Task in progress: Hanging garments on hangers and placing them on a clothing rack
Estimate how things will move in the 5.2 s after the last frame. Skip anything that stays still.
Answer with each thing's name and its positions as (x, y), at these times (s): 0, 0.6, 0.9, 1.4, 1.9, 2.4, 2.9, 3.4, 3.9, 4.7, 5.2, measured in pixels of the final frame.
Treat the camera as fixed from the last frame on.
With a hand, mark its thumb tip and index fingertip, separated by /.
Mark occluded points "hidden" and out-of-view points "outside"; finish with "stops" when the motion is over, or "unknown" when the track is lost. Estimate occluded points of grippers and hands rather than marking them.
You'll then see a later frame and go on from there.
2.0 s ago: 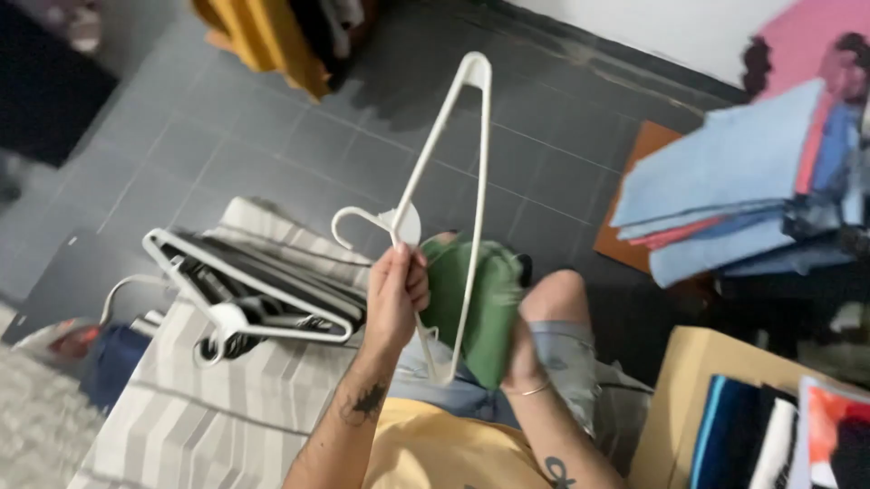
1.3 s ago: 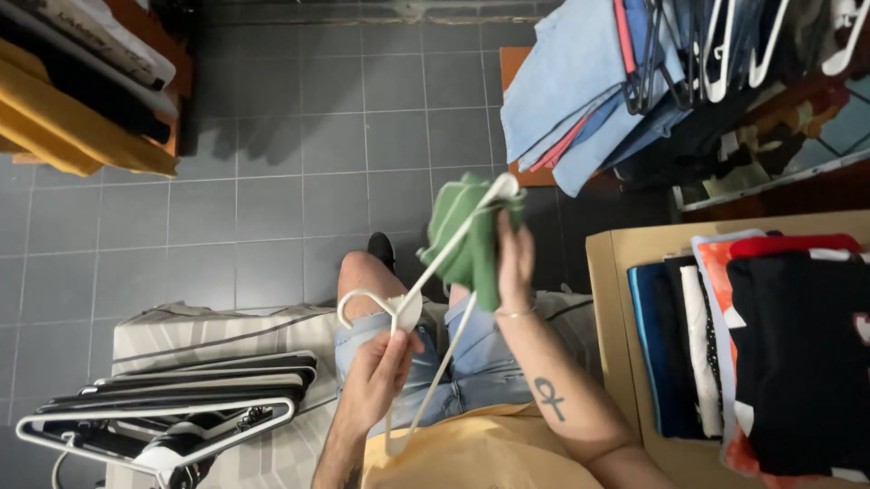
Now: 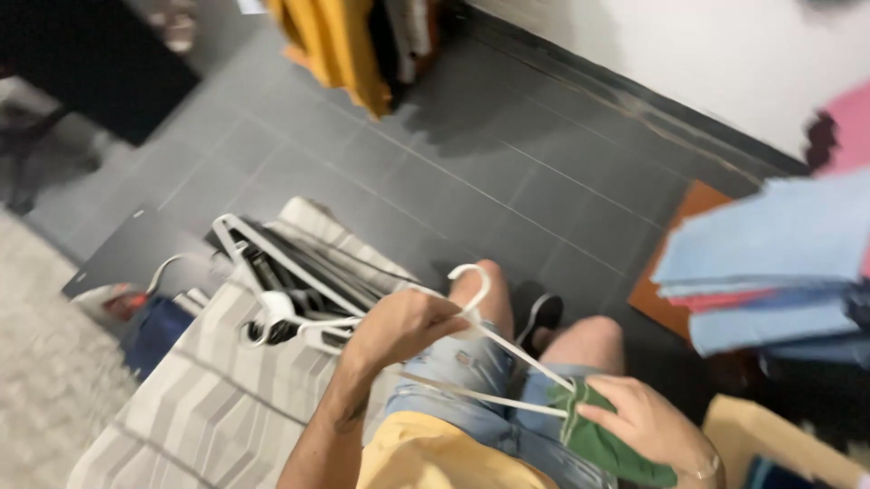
white plastic hanger: (455, 353) (466, 345) (468, 330) (508, 318) (486, 304) (471, 312) (493, 277) (489, 306) (485, 279) (478, 268) (434, 257)
green cloth: (605, 437) (588, 394) (605, 361) (621, 299) (554, 299) (599, 292) (491, 329) (555, 300) (483, 358) (486, 332) (479, 359)
left hand: (466, 318)/(445, 327) (479, 320)/(450, 328) (467, 305)/(445, 321) (487, 297)/(485, 313) (459, 273)/(462, 287) (453, 284)/(449, 305) (455, 260)/(456, 279) (462, 290)/(470, 306) (448, 272)/(461, 286) (451, 268)/(458, 290) (400, 258)/(419, 266)
right hand: (576, 407)/(593, 410) (586, 382)/(572, 369) (611, 342)/(602, 333) (666, 281)/(668, 274) (594, 266)/(580, 276) (636, 257)/(620, 255) (512, 290)/(502, 288) (578, 270)/(569, 278) (499, 321)/(494, 333) (488, 299)/(497, 289) (479, 334)/(490, 354)

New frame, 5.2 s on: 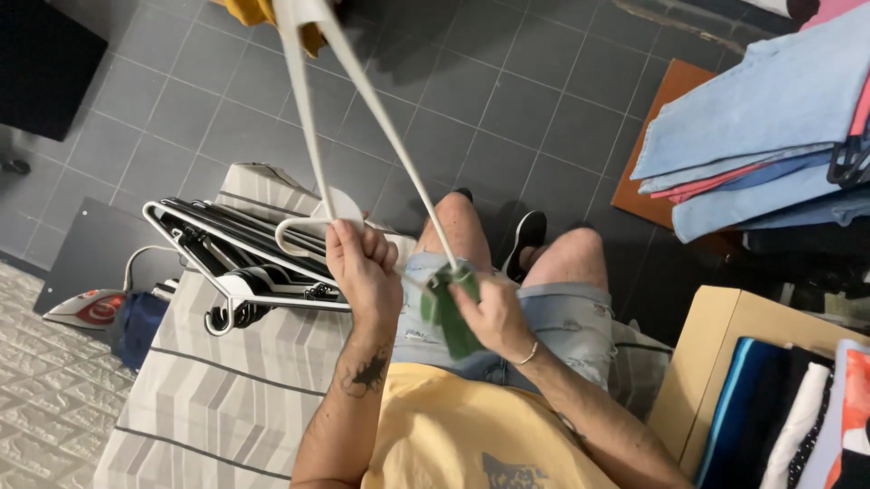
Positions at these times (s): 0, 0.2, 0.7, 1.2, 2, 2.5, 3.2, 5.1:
white plastic hanger: (378, 211) (385, 192) (396, 196) (459, 243) (501, 264) (518, 287) (521, 297) (528, 257)
green cloth: (451, 307) (490, 273) (506, 255) (591, 248) (680, 237) (604, 230) (631, 222) (551, 250)
left hand: (341, 220)/(364, 224) (358, 219)/(378, 214) (384, 219)/(400, 212) (423, 290)/(427, 190) (461, 311)/(458, 233) (487, 330)/(476, 250) (480, 330)/(481, 261) (527, 322)/(506, 297)
right hand: (447, 281)/(462, 299) (488, 247)/(492, 257) (524, 233)/(522, 234) (598, 204)/(590, 218) (723, 209)/(715, 186) (648, 216)/(628, 200) (670, 202)/(668, 187) (603, 208)/(568, 236)

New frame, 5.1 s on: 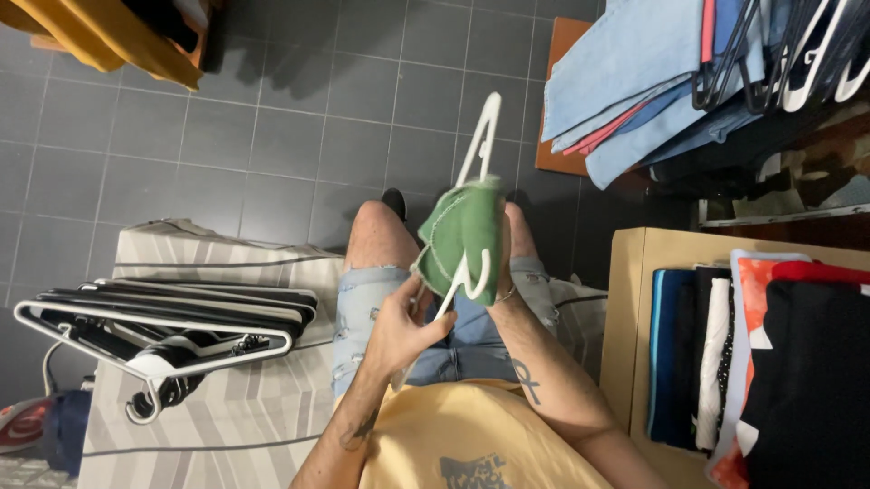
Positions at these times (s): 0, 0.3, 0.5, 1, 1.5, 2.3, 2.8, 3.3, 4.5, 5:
white plastic hanger: (449, 251) (415, 228) (409, 212) (426, 214) (415, 209) (417, 211) (392, 222) (390, 219) (427, 218) (433, 252)
green cloth: (462, 242) (511, 213) (518, 228) (466, 233) (465, 233) (500, 216) (471, 247) (562, 226) (506, 230) (472, 271)
left hand: (462, 316)/(438, 295) (432, 302)/(391, 239) (436, 286)/(373, 202) (449, 291)/(378, 235) (447, 304)/(372, 239) (421, 292)/(362, 241) (382, 309)/(336, 227) (355, 313)/(340, 213) (428, 303)/(378, 238) (356, 295)/(377, 236)
right hand: (499, 188)/(474, 224) (536, 171)/(496, 178) (517, 174)/(489, 176) (462, 218)/(474, 203) (457, 225)/(460, 208) (497, 221)/(505, 193) (470, 238)/(493, 212) (560, 197)/(563, 199) (522, 207)/(517, 199) (458, 274)/(458, 267)

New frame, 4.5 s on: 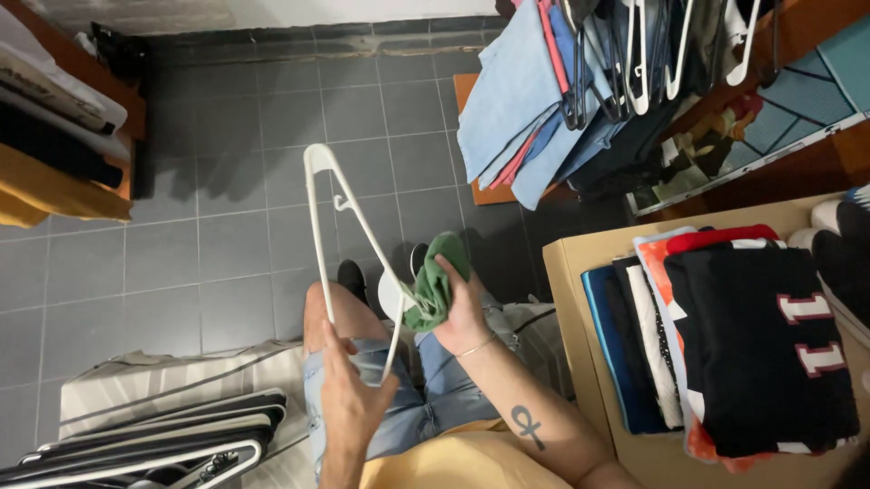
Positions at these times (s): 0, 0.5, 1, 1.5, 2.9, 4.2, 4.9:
white plastic hanger: (364, 292) (377, 322) (319, 318) (338, 295) (427, 302) (386, 302) (379, 306)
green cloth: (438, 283) (425, 326) (502, 253) (434, 271) (446, 276) (422, 283) (407, 311)
left hand: (386, 371)/(321, 325) (314, 384)/(318, 323) (320, 406)/(278, 340) (360, 372)/(297, 336) (412, 386)/(375, 326) (378, 373)/(407, 380) (385, 375)/(397, 396)
right hand: (445, 259)/(440, 253) (408, 335)/(407, 328) (460, 265)/(489, 249) (412, 290)/(416, 258) (454, 276)/(441, 291) (391, 287)/(395, 276) (386, 318)/(396, 314)

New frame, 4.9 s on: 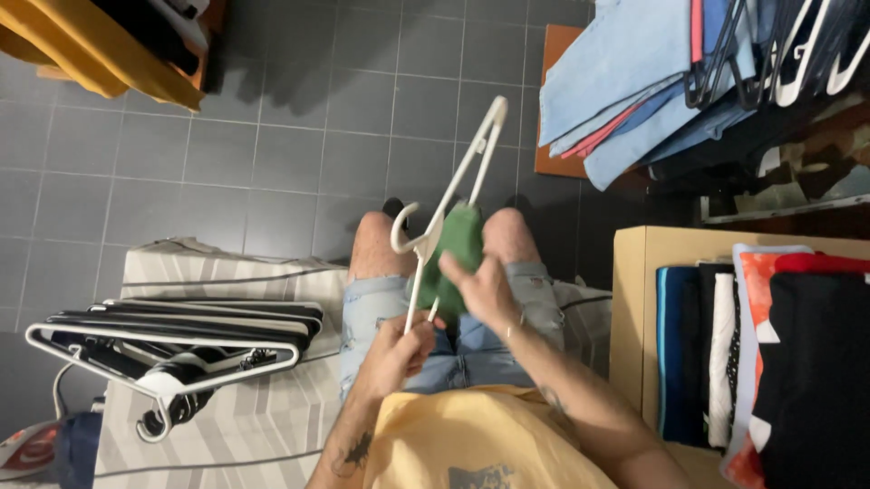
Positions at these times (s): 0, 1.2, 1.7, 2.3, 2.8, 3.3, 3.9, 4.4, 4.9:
white plastic hanger: (440, 247) (370, 231) (272, 300) (176, 359) (192, 337) (197, 338) (202, 338) (203, 337) (179, 352)
green cloth: (453, 261) (394, 267) outside stops
left hand: (433, 317)/(438, 340) (348, 428)/(381, 376) outside/(366, 421) (241, 372)/(257, 377) (154, 417)/(161, 409) (181, 413)/(165, 414) (188, 403)/(180, 407) (188, 405)/(179, 410) (154, 410)/(131, 416)
right hand: (440, 261)/(449, 260) (435, 315)/(421, 313) (281, 415)/(277, 425) (307, 364)/(305, 367) (315, 336)/(319, 343) (302, 348)/(306, 356) (293, 351)/(294, 336) (298, 350)/(293, 337) (415, 261)/(411, 245)

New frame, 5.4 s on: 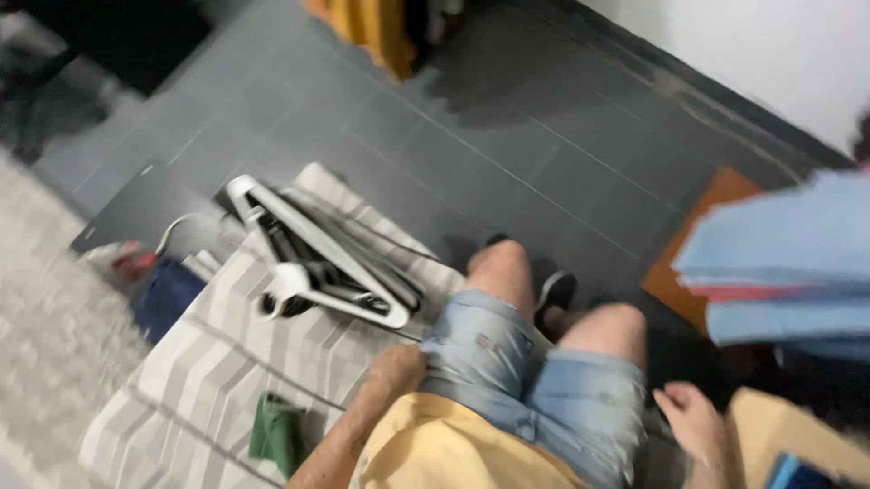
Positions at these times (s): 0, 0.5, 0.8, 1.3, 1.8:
left hand: (412, 359)/(412, 359) (369, 348)/(367, 347) (382, 371)/(379, 380) (367, 401)/(380, 387) (393, 392)/(393, 389)
right hand: (659, 392)/(665, 392) (706, 397)/(705, 395) (630, 403)/(632, 411) (631, 411)/(635, 403) (637, 418)/(641, 409)

